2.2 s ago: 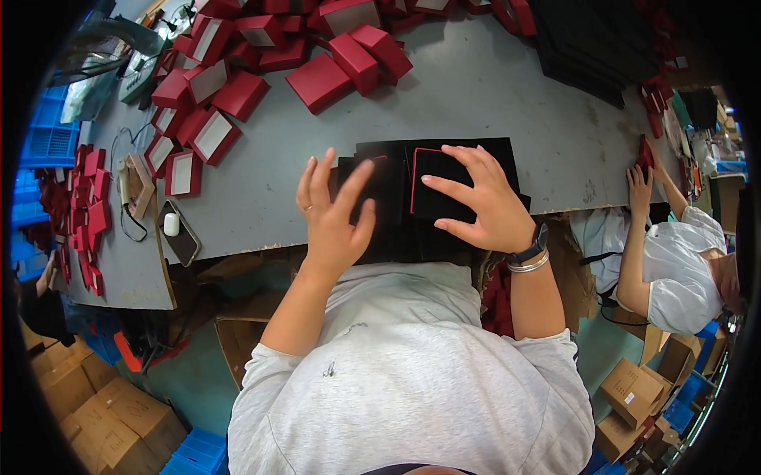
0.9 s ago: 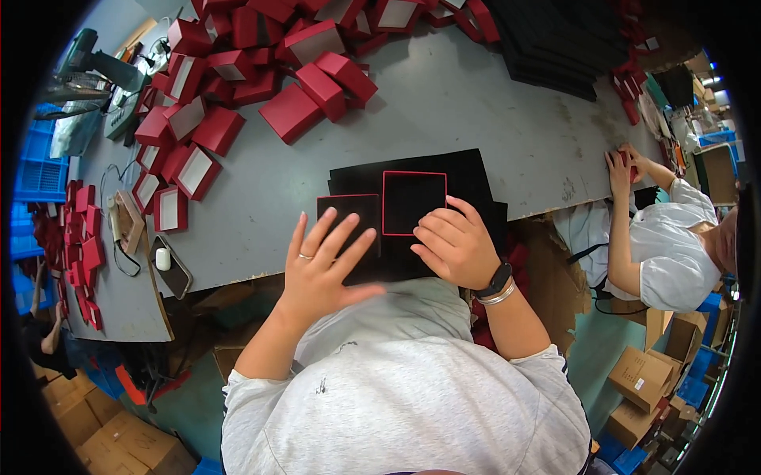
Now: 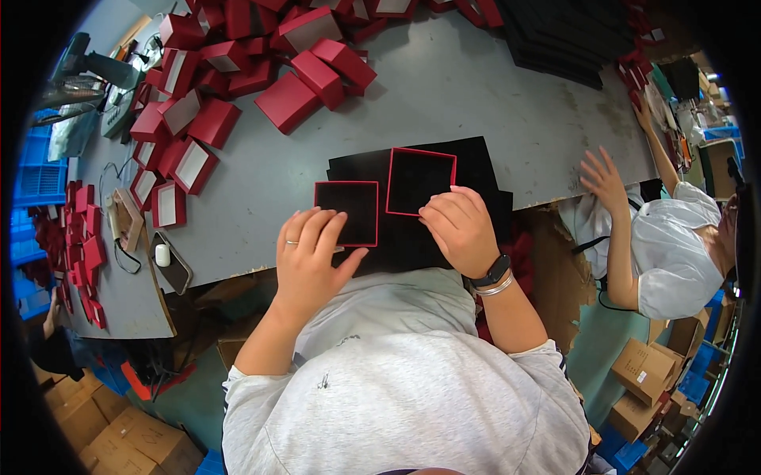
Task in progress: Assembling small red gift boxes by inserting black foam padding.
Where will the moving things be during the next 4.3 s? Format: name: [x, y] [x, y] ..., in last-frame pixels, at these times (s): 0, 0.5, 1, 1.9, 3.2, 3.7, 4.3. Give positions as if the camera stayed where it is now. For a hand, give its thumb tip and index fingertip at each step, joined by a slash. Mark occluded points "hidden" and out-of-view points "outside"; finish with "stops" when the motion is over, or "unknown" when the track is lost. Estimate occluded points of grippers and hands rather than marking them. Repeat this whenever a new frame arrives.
small red gift box: [421, 183] [562, 128] [562, 128] hidden hidden hidden hidden
small red gift box: [346, 214] [352, 194] [533, 133] [552, 126] [552, 126] hidden hidden
small red gift box: [287, 102] [287, 102] [287, 102] [283, 184] [374, 225] [374, 225] [381, 209]
black foam pad: [421, 183] [565, 125] [565, 125] hidden hidden hidden hidden
black foam pad: [346, 213] [351, 193] [535, 131] [556, 124] [556, 124] hidden hidden
black foam pad: hidden hidden hidden hidden [273, 201] [373, 225] [387, 217]
black foam pad: hidden hidden hidden hidden [355, 226] [440, 207] [452, 201]
left hand: [357, 252]/[345, 216] [361, 242]/[365, 231] [301, 140]/[268, 109] [255, 195]/[299, 187] [275, 220]/[282, 205] [378, 262]/[323, 188] [396, 254]/[384, 197]
right hand: [426, 223]/[422, 209] [513, 173]/[523, 141] [547, 146]/[552, 144] [467, 179]/[492, 152] [471, 172]/[489, 148] [434, 205]/[440, 161] [450, 196]/[450, 156]

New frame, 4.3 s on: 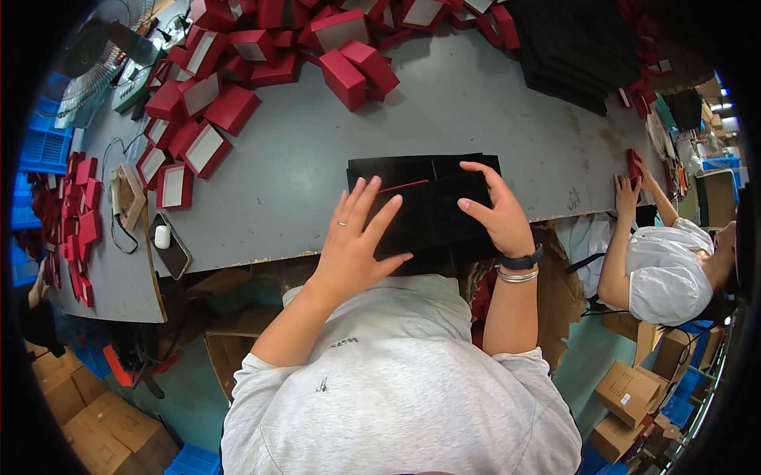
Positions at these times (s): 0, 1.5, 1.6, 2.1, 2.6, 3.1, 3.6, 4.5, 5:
small red gift box: [400, 208] [395, 217] [397, 217] [394, 220] [412, 208] [565, 160] [565, 160] hidden hidden
small red gift box: [342, 80] [342, 80] [342, 80] [342, 80] [342, 80] [349, 84] [343, 93] [405, 235] [412, 250]
small red gift box: [370, 67] [370, 67] [370, 67] [370, 67] [370, 67] [375, 69] [369, 60] [391, 218] [391, 218]
black foam pad: [398, 218] [393, 218] [395, 218] [390, 222] [409, 209] [568, 159] [568, 159] hidden hidden
black foam pad: [461, 209] [442, 270] [440, 266] [438, 276] [503, 234] [546, 203] [497, 218] [415, 230] [418, 262]
left hand: [402, 256]/[399, 198] [400, 252]/[369, 186] [401, 251]/[367, 184] [392, 256]/[370, 185] [385, 248]/[335, 171] [363, 90]/[360, 40] [350, 98]/[345, 73] [402, 277]/[380, 200] [402, 282]/[378, 256]
right hand: [461, 204]/[463, 166] [435, 270]/[422, 231] [432, 265]/[420, 231] [421, 260]/[405, 213] [448, 254]/[438, 239] [561, 183]/[569, 168] [515, 194]/[520, 172] [438, 226]/[445, 198] [436, 249]/[443, 197]

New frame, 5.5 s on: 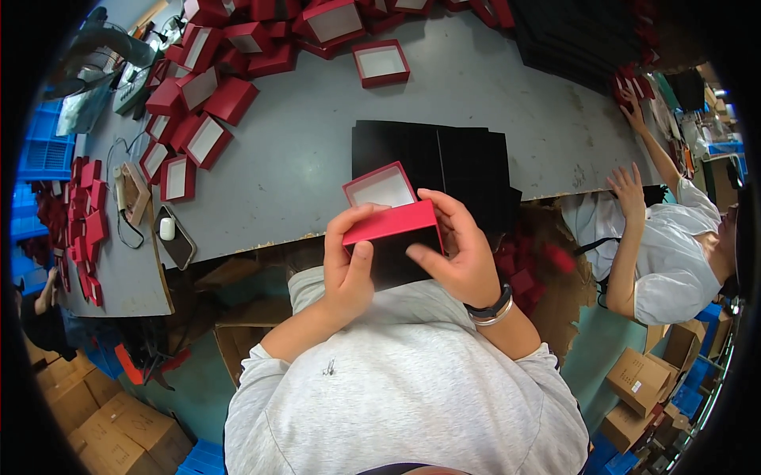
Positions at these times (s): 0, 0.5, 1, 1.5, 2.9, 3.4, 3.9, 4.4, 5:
small red gift box: [394, 237] [394, 224] [397, 221] [565, 146] hidden hidden hidden hidden hidden
small red gift box: [380, 190] [380, 190] [380, 190] [387, 195] [409, 190] [405, 188] [404, 191] [410, 192] [411, 191]
black foam pad: [398, 259] [394, 224] [397, 223] [569, 146] hidden hidden hidden hidden hidden
black foam pad: hidden hidden hidden hidden [464, 216] [455, 228] [482, 220] [452, 260] [451, 250]
left hand: [368, 248]/[365, 206] [390, 247]/[353, 173] [377, 241]/[353, 164] [387, 241]/[355, 167] [392, 230]/[406, 174] [419, 250]/[435, 190] [424, 243]/[438, 186] [429, 230]/[418, 165] [411, 224]/[421, 193]
right hand: [407, 252]/[420, 189] [411, 249]/[426, 175] [428, 245]/[430, 174] [548, 167]/[571, 160] [455, 194]/[427, 177] [434, 205]/[443, 166] [475, 209]/[479, 180] [435, 247]/[429, 208] [437, 227]/[439, 184]

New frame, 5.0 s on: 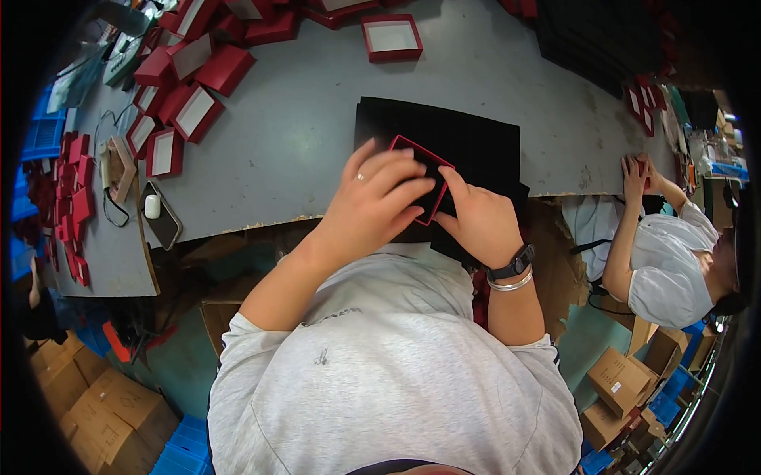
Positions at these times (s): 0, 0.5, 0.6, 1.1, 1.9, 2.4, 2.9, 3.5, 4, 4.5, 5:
small red gift box: [415, 178] [412, 177] [423, 179] [601, 123] [601, 123] hidden hidden hidden hidden hidden hidden
small red gift box: [391, 38] [391, 38] [391, 38] [381, 38] [397, 189] [396, 192] [566, 135] [619, 112] stops
small red gift box: [342, 5] [342, 5] [342, 5] [342, 5] [342, 5] [342, 5] [342, 5] outside [440, 164] [453, 166] [433, 170]
black foam pad: [417, 178] [412, 176] [425, 176] [605, 122] [605, 122] hidden hidden hidden hidden hidden hidden
black foam pad: [453, 245] [447, 249] [454, 249] [527, 169] [396, 187] [393, 191] [569, 132] [622, 112] stops
black foam strip: hidden hidden hidden hidden hidden hidden hidden [485, 175] [486, 180] [471, 205] [450, 182]
left hand: [413, 214]/[426, 182] [403, 224]/[414, 214] [406, 217]/[415, 197] [369, 61]/[367, 49] [403, 222]/[380, 150] [388, 225]/[379, 156] [336, 144]/[307, 93] outside [408, 135]/[417, 128] [424, 173]/[404, 112] [427, 209]/[429, 126]
right hand: [438, 217]/[445, 172] [424, 226]/[429, 201] [435, 228]/[444, 202] [543, 165]/[558, 137] [414, 189]/[424, 181] [399, 214]/[412, 175] [554, 172]/[564, 152] [488, 152]/[509, 133] [491, 157]/[510, 132] [461, 171]/[461, 139] [435, 172]/[441, 144]

